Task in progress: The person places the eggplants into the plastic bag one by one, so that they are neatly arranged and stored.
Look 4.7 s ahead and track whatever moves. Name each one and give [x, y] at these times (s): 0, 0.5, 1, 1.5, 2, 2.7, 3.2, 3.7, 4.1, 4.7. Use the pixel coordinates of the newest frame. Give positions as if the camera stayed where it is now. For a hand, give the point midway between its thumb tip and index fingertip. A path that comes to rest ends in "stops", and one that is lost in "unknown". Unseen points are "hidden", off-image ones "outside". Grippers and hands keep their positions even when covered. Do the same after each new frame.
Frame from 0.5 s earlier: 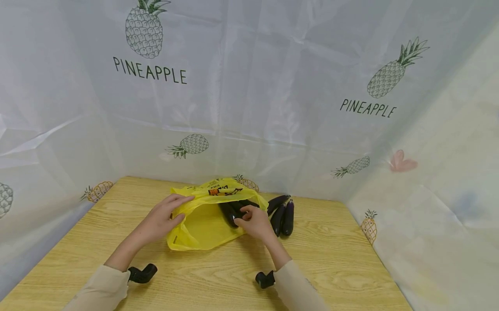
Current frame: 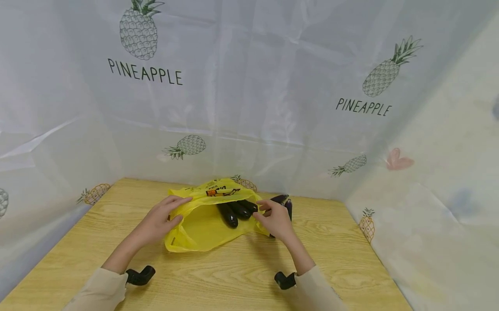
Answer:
right hand: [256, 212] [281, 212] [290, 219] [289, 220] [288, 221] [292, 225] [294, 226] [295, 227] stops

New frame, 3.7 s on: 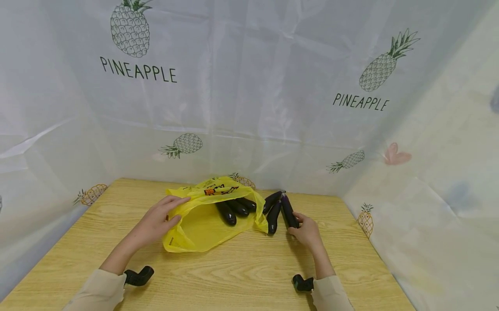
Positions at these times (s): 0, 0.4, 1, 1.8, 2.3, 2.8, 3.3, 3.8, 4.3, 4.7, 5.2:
dark purple eggplant: [289, 213] [290, 212] [290, 213] [285, 203] [280, 205] [274, 209] [261, 216] [249, 219] [237, 218] [229, 217] [221, 216]
right hand: [294, 224] [295, 224] [297, 223] [295, 214] [291, 216] [285, 220] [273, 226] [260, 229] [246, 227] [237, 227] [229, 226]

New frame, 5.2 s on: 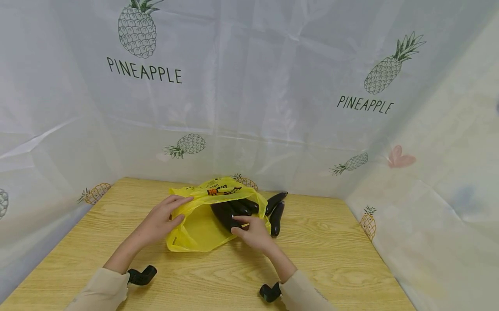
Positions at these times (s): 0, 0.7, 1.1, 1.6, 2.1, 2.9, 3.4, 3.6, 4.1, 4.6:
right hand: [232, 227] [225, 227] [223, 226] [221, 223] [220, 220] [227, 218] [248, 214] [257, 215] [274, 217] [277, 220]

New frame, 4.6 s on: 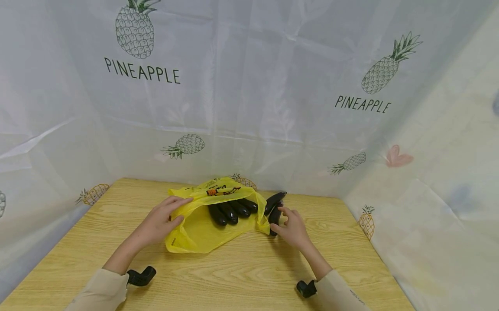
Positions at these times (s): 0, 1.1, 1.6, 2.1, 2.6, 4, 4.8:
dark purple eggplant: [274, 219] [275, 219] [276, 220] [283, 221] [285, 222] [286, 218] [278, 217]
right hand: [276, 219] [278, 223] [278, 224] [288, 227] [291, 228] [293, 227] [285, 226]

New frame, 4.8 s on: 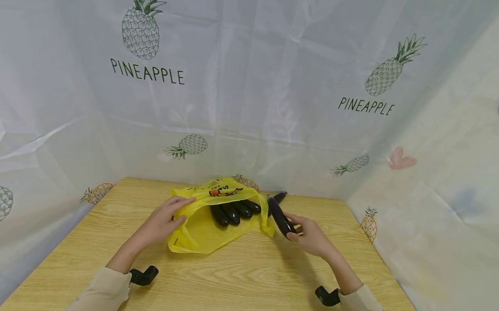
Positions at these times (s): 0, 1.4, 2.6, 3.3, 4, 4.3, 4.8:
dark purple eggplant: [281, 218] [252, 225] [228, 223] [215, 223] [209, 223] stops
right hand: [287, 227] [259, 234] [231, 232] [217, 231] [211, 232] stops

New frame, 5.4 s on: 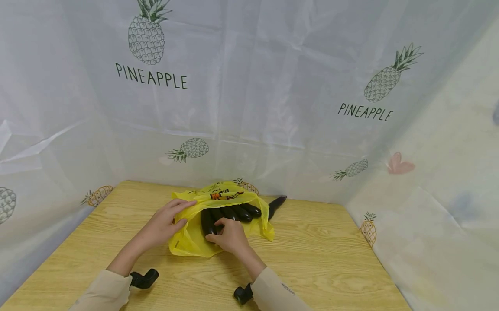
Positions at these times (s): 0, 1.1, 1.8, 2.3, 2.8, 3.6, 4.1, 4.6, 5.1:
right hand: [209, 235] [215, 230] [265, 208] [275, 209] [273, 210] [271, 214] [272, 214] [278, 217] [282, 219]

